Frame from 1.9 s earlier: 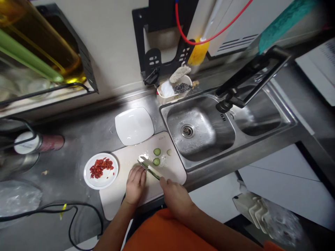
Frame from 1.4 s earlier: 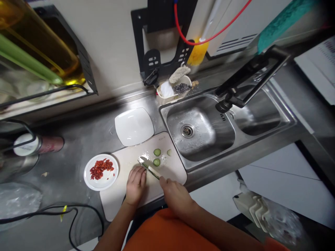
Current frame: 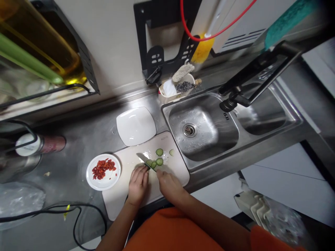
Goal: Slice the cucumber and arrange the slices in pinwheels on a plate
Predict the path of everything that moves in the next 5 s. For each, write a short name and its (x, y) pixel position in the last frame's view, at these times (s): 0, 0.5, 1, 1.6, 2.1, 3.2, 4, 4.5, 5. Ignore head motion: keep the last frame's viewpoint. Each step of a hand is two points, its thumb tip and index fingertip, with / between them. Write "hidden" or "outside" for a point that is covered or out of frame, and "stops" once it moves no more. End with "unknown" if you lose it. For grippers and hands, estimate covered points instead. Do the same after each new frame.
kitchen knife: (150, 165) (155, 170) (155, 172) (154, 170) (152, 168) (154, 172) (154, 171) (152, 169) (149, 165)
right hand: (164, 178)/(159, 174) (170, 183)/(163, 179) (171, 188)/(165, 185) (169, 186)/(163, 183) (166, 182)/(161, 179) (170, 187)/(164, 184) (170, 187)/(164, 184) (166, 183)/(160, 180) (162, 179)/(157, 176)

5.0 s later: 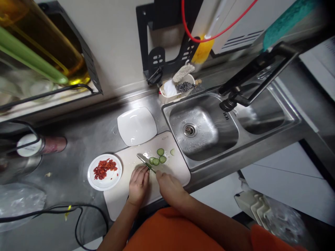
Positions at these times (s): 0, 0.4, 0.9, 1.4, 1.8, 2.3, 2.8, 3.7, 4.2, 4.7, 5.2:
kitchen knife: (150, 165) (149, 164) (155, 165) (158, 167) (161, 165) (172, 164) (174, 164) (173, 178) (168, 176) (164, 174) (160, 176)
long dark green cucumber: hidden hidden (124, 192) (105, 213) stops
left hand: (147, 173)/(149, 167) (147, 173)/(149, 167) (131, 193)/(134, 179) (120, 200)/(117, 187) (150, 184)/(152, 173) (163, 172)/(168, 161) (163, 161)/(162, 150) (145, 166)/(144, 165) (145, 167)/(142, 162) (145, 168)/(143, 162) (144, 170)/(143, 164)
right hand: (163, 178)/(158, 176) (162, 177)/(157, 174) (167, 173)/(162, 170) (171, 170)/(170, 168) (173, 167)/(171, 168) (182, 168)/(180, 170) (187, 169)/(183, 171) (189, 185)/(184, 184) (180, 183)/(177, 181) (178, 185)/(172, 180) (176, 187)/(168, 181)

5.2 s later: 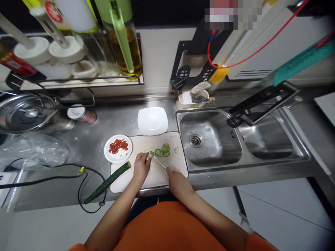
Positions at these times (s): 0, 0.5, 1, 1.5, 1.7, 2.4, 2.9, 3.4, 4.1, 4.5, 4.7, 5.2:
kitchen knife: (162, 165) (162, 166) (163, 168) (166, 170) (167, 171) (168, 171) (169, 171) (168, 171) (165, 168) (161, 167) stops
round cucumber slice: (151, 154) (151, 154) (151, 155) (153, 156) (153, 156) (143, 157) (136, 157) stops
round cucumber slice: (158, 152) (158, 152) (158, 152) (158, 152) (158, 152) (158, 152) (158, 152) (157, 152) (150, 157) stops
left hand: (149, 157)/(149, 152) (149, 157)/(150, 152) (149, 157)/(150, 152) (150, 155)/(151, 155) (148, 155)/(150, 155) (138, 155)/(139, 155) (156, 154)/(157, 149) (155, 151)/(156, 151) (148, 160)/(149, 155) stops
right hand: (174, 177)/(168, 172) (173, 176)/(167, 173) (176, 182)/(169, 174) (183, 186)/(176, 183) (183, 186)/(176, 182) (183, 184)/(177, 181) (183, 185)/(177, 182) (182, 185)/(177, 182) (179, 183)/(171, 174) (173, 181)/(166, 174) stops

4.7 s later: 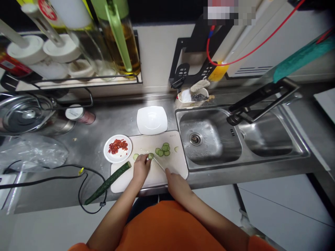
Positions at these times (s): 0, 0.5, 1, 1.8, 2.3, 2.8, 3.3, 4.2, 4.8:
kitchen knife: (161, 166) (161, 167) (165, 170) (166, 171) (168, 171) (170, 168) (165, 168) (164, 167) (167, 171)
round cucumber slice: (151, 156) (151, 156) (149, 156) (141, 156) (136, 157) (136, 157) (136, 157) (136, 157) hidden
round cucumber slice: (160, 153) (160, 153) (160, 153) (160, 153) (160, 154) (154, 157) (154, 157) (153, 157) (141, 156)
left hand: (149, 158)/(149, 155) (149, 159)/(149, 155) (147, 156)/(145, 157) (151, 155)/(152, 150) (157, 155)/(159, 154) (152, 155)/(155, 152) (152, 159)/(153, 156) (152, 159)/(152, 156) (140, 156)/(139, 158)
right hand: (172, 181)/(166, 173) (172, 182)/(166, 172) (182, 187)/(173, 180) (184, 187)/(175, 181) (186, 189)/(177, 183) (186, 184)/(179, 179) (178, 181)/(171, 175) (175, 183)/(169, 174) (184, 189)/(175, 182)

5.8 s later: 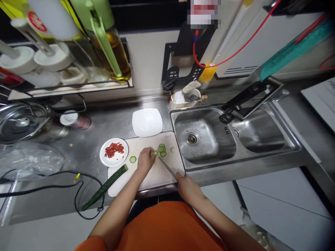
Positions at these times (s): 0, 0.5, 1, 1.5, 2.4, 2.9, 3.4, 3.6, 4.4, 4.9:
kitchen knife: (169, 169) (164, 165) (161, 165) (161, 165) (166, 170) (166, 170) (166, 170) (166, 170) (166, 169) (165, 166)
round cucumber slice: (155, 153) (151, 156) (151, 156) (151, 156) (147, 157) (134, 159) stops
round cucumber slice: hidden hidden (160, 149) (160, 149) (160, 149) (160, 149) (160, 150) (160, 150) (151, 154) (152, 154)
left hand: (153, 154)/(154, 152) (147, 155)/(150, 155) (149, 158)/(150, 154) (149, 158)/(150, 154) (144, 157)/(144, 159) (131, 158)/(132, 160) (157, 151)/(157, 149) (159, 151)/(158, 151) (151, 154)/(150, 148) (149, 157)/(150, 153)
right hand: (185, 185)/(177, 180) (177, 179)/(171, 174) (174, 177)/(168, 172) (172, 179)/(166, 170) (182, 186)/(175, 181) (182, 186)/(175, 181) (182, 186)/(174, 181) (182, 186)/(174, 181) (182, 185)/(176, 181) (178, 181)/(173, 177)

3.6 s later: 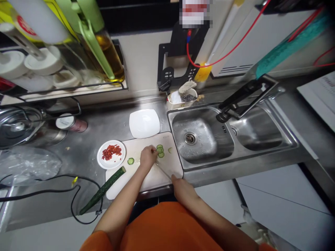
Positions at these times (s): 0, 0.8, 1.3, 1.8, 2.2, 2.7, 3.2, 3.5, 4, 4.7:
kitchen knife: (164, 171) (164, 170) (163, 167) (160, 165) (159, 165) (162, 169) (165, 170) stops
round cucumber slice: (158, 151) (149, 155) (150, 156) (150, 156) (150, 155) (150, 156) (132, 160) stops
round cucumber slice: hidden (160, 150) (160, 150) (160, 150) (160, 150) (160, 150) (160, 150) (160, 150) (161, 150) (149, 156)
left hand: (156, 152)/(156, 152) (149, 155)/(148, 150) (147, 158)/(148, 154) (148, 158)/(148, 154) (148, 158)/(148, 154) (148, 158)/(148, 156) (130, 160)/(130, 159) (130, 160)/(130, 159) (159, 152)/(159, 148) (149, 155)/(152, 154)
right hand: (180, 187)/(173, 182) (180, 186)/(174, 182) (176, 182)/(171, 178) (171, 177)/(166, 172) (171, 178)/(165, 172) (176, 184)/(169, 179) (180, 187)/(172, 182) stops

